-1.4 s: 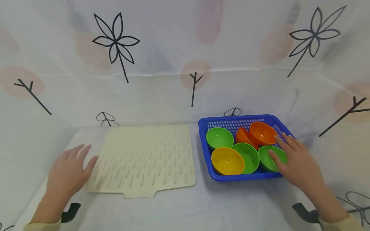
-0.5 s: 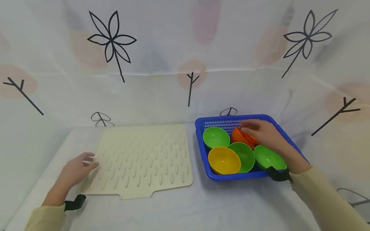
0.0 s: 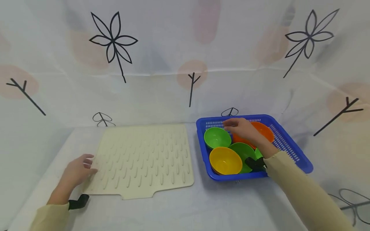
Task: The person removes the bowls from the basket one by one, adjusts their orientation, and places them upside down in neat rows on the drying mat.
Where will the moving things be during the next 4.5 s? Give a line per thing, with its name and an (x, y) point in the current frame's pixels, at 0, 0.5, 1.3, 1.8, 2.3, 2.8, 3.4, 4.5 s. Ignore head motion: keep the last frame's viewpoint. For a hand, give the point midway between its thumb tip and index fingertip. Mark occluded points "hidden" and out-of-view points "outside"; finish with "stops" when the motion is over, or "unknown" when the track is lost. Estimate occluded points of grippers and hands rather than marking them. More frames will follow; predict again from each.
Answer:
yellow plastic bowl: (225, 161) (225, 161) (224, 156) (225, 144) (228, 141) (223, 146) (202, 155) (187, 157)
left hand: (98, 165) (98, 164) (97, 165) (98, 165) (99, 163) (126, 151) (175, 157) (186, 158)
right hand: (230, 128) (223, 149) (231, 144) (237, 135) (242, 133) (239, 138) (217, 145) (205, 148)

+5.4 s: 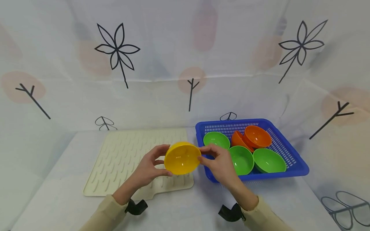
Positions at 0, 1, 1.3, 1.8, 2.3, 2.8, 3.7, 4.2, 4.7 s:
yellow plastic bowl: (183, 158) (178, 157) (179, 158) (179, 162) (177, 164) (175, 163) (156, 154) (141, 148) (129, 144)
left hand: (177, 159) (174, 163) (177, 166) (177, 168) (176, 163) (174, 163) (158, 154) (143, 147) (131, 141)
right hand: (203, 154) (200, 153) (197, 155) (193, 158) (191, 161) (189, 161) (169, 153) (154, 148) (142, 147)

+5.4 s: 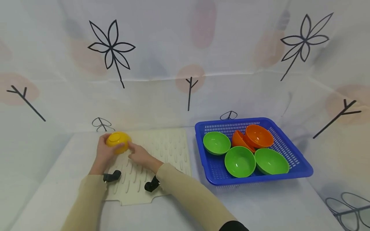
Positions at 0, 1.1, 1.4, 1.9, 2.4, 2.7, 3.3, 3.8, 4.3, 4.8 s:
green plastic bowl: (217, 143) (217, 143) (217, 143) (217, 143) (217, 143) (216, 144) (221, 142) (221, 141) (215, 145) (202, 152)
right hand: (132, 149) (163, 131) (192, 122) (223, 127) (227, 135) (231, 136) (234, 131) (236, 131) (232, 135) (220, 141)

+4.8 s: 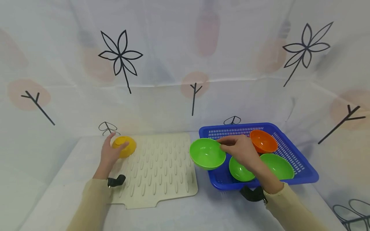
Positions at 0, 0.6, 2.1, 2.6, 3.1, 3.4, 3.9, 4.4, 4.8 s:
green plastic bowl: (208, 154) (192, 159) (185, 165) (185, 163) (179, 162) (178, 164) (178, 164) (181, 166) (179, 171)
left hand: (125, 137) (163, 149) (180, 166) (178, 163) (174, 161) (173, 163) (178, 169) stops
right hand: (224, 145) (208, 150) (203, 155) (203, 156) (200, 156) (197, 154) (194, 156) (195, 158) (192, 159)

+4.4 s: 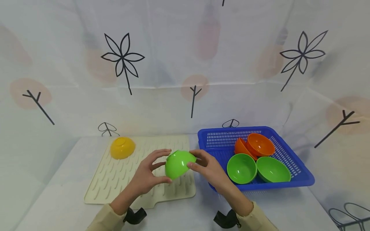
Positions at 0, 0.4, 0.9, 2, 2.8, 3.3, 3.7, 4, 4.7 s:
green plastic bowl: (180, 164) (177, 169) (174, 167) (162, 159) (155, 151) (150, 147) stops
left hand: (177, 167) (179, 168) (177, 167) (164, 158) (157, 149) (153, 145) (151, 142) stops
right hand: (193, 158) (191, 160) (191, 159) (176, 157) (170, 153) (163, 153) (159, 152) (158, 152) (167, 144)

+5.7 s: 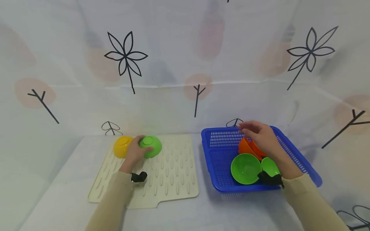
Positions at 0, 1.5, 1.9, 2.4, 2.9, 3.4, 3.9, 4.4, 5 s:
green plastic bowl: (246, 169) (244, 159) (238, 157) (229, 156) (216, 157) (201, 162) (195, 161) (192, 160) (189, 159)
left hand: (153, 142) (153, 142) (154, 141) (160, 138) (185, 150) (193, 161) (191, 161) (188, 161) (184, 162)
right hand: (246, 129) (256, 151) (252, 149) (244, 149) (233, 150) (218, 155) (213, 154) (211, 152) (209, 154)

